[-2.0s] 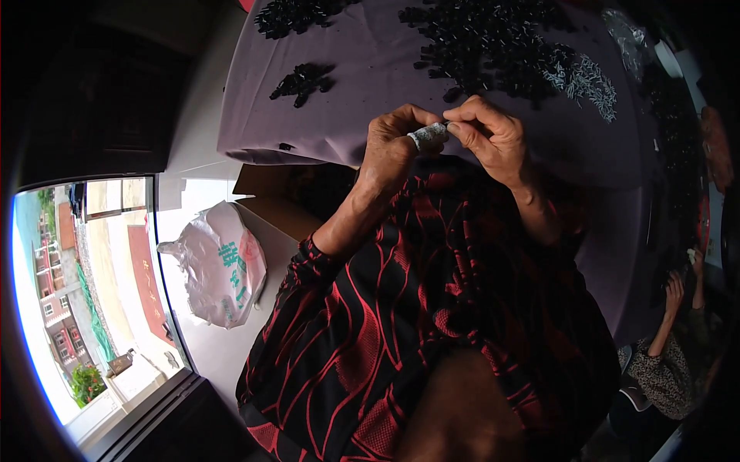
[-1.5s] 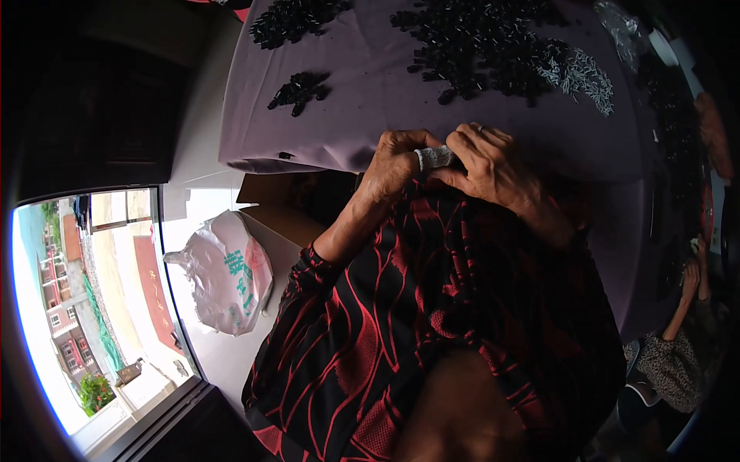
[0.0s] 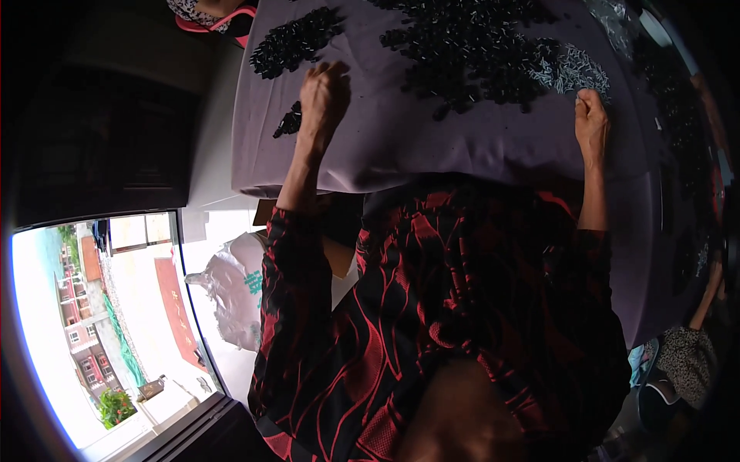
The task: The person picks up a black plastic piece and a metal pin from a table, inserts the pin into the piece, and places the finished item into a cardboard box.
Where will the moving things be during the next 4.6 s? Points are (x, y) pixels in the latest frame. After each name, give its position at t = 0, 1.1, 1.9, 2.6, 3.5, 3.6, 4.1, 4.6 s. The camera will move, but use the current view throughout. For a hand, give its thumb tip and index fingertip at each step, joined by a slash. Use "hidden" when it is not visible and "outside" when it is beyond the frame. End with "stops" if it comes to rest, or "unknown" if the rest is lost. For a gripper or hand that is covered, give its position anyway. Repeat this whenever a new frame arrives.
small black plastic piece: hidden (429, 96) (443, 117) (455, 127) (482, 127) (480, 126) (486, 132) (462, 117)
small metal pin: hidden hidden hidden (484, 113) (489, 132) (487, 131) (492, 134) (491, 138)
left hand: (353, 85)/(354, 75) (416, 97)/(430, 92) (438, 126)/(446, 122) (455, 136)/(463, 132) (488, 133)/(486, 135) (487, 134)/(485, 134) (490, 140)/(485, 138) (473, 131)/(469, 129)
right hand: (587, 106)/(586, 102) (592, 107)/(594, 106) (597, 108)/(600, 106) (505, 118)/(500, 116) (501, 141)/(501, 141) (500, 141)/(501, 144) (504, 140)/(502, 152) (512, 142)/(514, 148)

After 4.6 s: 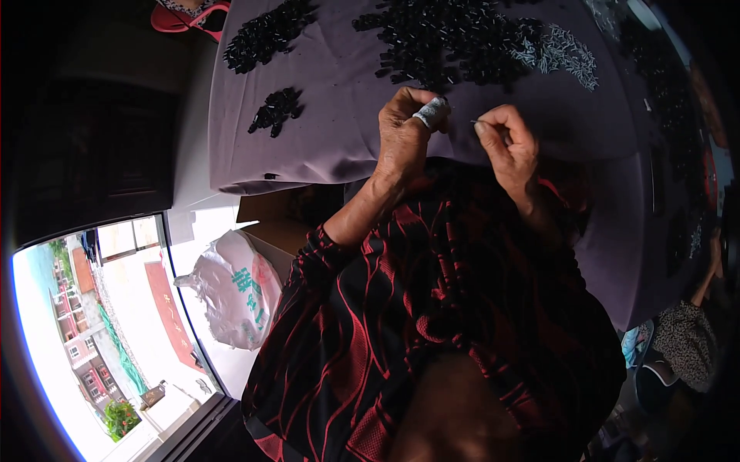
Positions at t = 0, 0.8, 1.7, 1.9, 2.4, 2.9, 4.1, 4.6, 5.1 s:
small black plastic piece: (442, 100) (457, 117) (446, 134) (422, 138) (401, 131) (405, 123) (419, 127) (402, 121) (386, 117)
small metal pin: (473, 121) (461, 124) (450, 132) (430, 133) (406, 126) (410, 118) hidden hidden hidden
left hand: (453, 114)/(449, 112) (464, 128)/(460, 126) (452, 143)/(451, 141) (429, 142)/(428, 141) (408, 139)/(409, 137) (409, 133)/(409, 134) (424, 141)/(428, 141) (427, 159)/(435, 161) (388, 131)/(385, 132)
right hand: (495, 125)/(497, 131) (475, 136)/(476, 131) (463, 136)/(469, 140) (448, 118)/(445, 114) (415, 83)/(413, 79) (427, 119)/(425, 108) (437, 147)/(434, 121) (438, 165)/(449, 154) (490, 112)/(502, 101)

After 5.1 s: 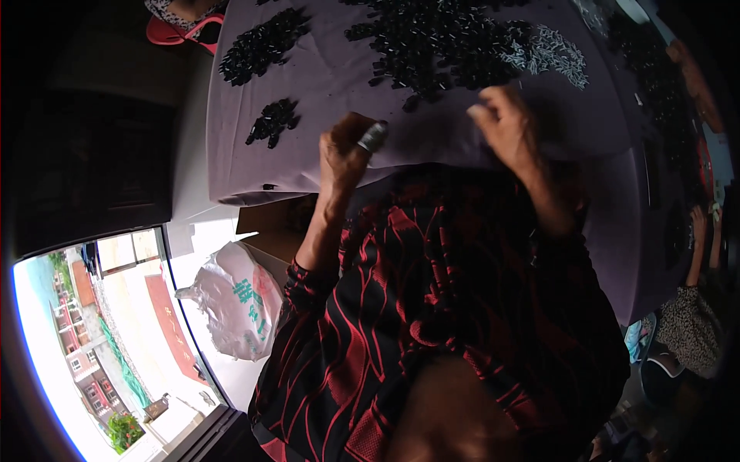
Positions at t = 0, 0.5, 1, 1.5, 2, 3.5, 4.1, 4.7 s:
small black plastic piece: hidden hidden hidden hidden hidden (425, 141) (373, 141) (349, 131)
small metal pin: hidden hidden hidden (534, 84) (530, 82) (427, 137) (378, 136) (352, 125)
left hand: (385, 139)/(382, 139) (305, 94)/(301, 86) (362, 56)/(371, 52) (348, 103)/(352, 94) (372, 73)/(379, 67) (434, 150)/(430, 145) (383, 151)/(382, 143) (358, 143)/(356, 137)
right hand: (485, 117)/(496, 105) (530, 90)/(532, 91) (533, 92)/(531, 82) (541, 91)/(542, 87) (540, 91)/(541, 85) (440, 136)/(449, 145) (392, 123)/(400, 120) (386, 106)/(379, 103)

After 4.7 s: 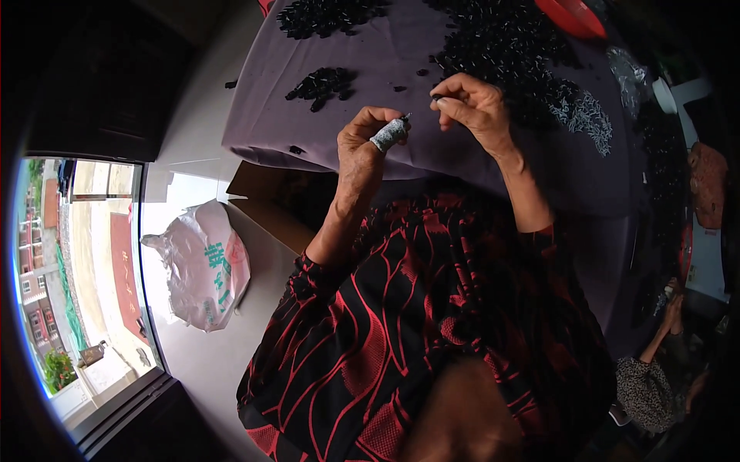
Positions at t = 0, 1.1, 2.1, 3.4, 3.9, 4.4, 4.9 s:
small black plastic piece: (404, 119) (439, 133) (453, 141) (461, 164) hidden hidden hidden
small metal pin: (408, 114) (445, 130) (459, 137) hidden hidden hidden hidden
small black plastic piece: (437, 98) (455, 130) (468, 134) hidden hidden hidden hidden
left hand: (408, 133)/(408, 127) (446, 149)/(443, 141) (456, 162)/(453, 157) (460, 183)/(458, 185) (459, 196)/(453, 198) (457, 202)/(453, 199) (400, 136)/(388, 133)
right hand: (448, 109)/(441, 104) (469, 143)/(461, 132) (477, 149)/(477, 142) (464, 194)/(474, 175) (456, 203)/(470, 193) (453, 210)/(467, 199) (578, 146)/(580, 141)

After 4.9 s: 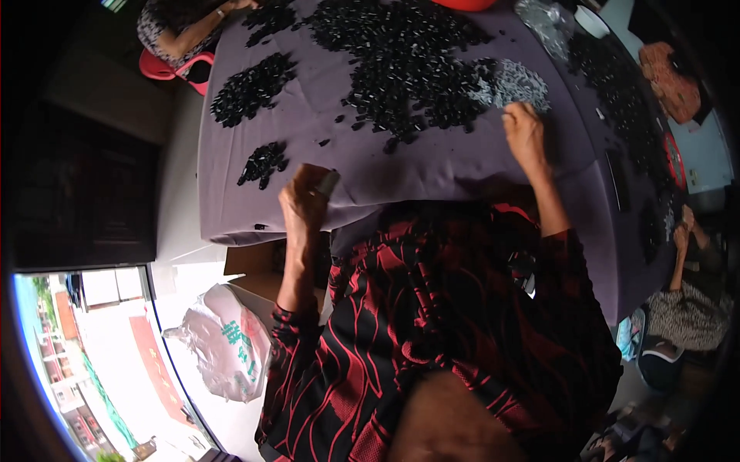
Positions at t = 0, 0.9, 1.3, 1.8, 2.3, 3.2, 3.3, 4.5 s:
small metal pin: hidden hidden (477, 110) (456, 139) (455, 138) (366, 120) (366, 119) (406, 103)
left hand: (344, 184)/(333, 185) (363, 67)/(361, 68) (369, 87)/(371, 80) (360, 124)/(365, 116) (348, 115)/(346, 113) (413, 222)/(415, 207) (416, 223)/(418, 207) (508, 301)/(518, 299)
right hand: (516, 122)/(516, 116) (523, 110)/(523, 111) (490, 114)/(486, 110) (466, 142)/(467, 146) (466, 143)/(465, 144) (379, 127)/(378, 127) (377, 128)/(376, 130) (420, 110)/(413, 112)

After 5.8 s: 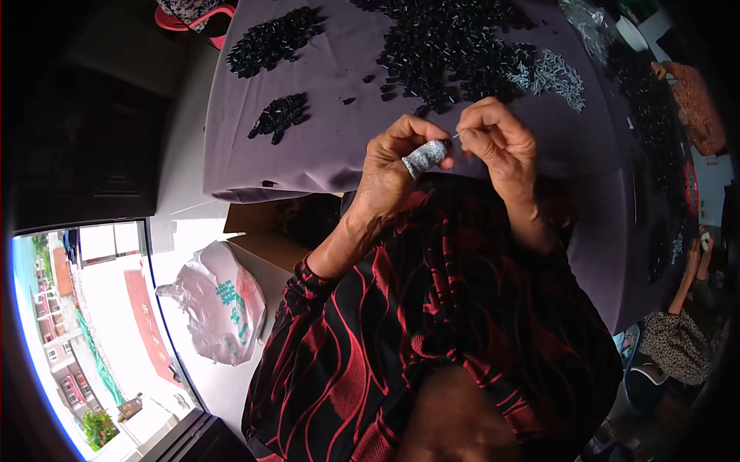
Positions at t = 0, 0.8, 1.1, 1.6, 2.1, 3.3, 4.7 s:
small black plastic piece: (446, 143) (442, 148) (437, 147) (440, 148) (437, 161) (413, 147) (429, 159)
small metal pin: (456, 136) (458, 142) (441, 150) (445, 146) (440, 157) (418, 140) hidden
small black plastic piece: hidden hidden hidden hidden hidden (426, 132) (435, 157)
left hand: (450, 153)/(450, 145) (446, 158)/(448, 148) (436, 151)/(436, 149) (444, 157)/(443, 154) (444, 168)/(442, 165) (419, 158)/(418, 153) (434, 177)/(436, 176)
right hand: (474, 143)/(474, 138) (481, 145)/(477, 145) (458, 158)/(460, 155) (461, 149)/(460, 149) (453, 158)/(456, 160) (442, 137)/(432, 130) (442, 180)/(444, 156)

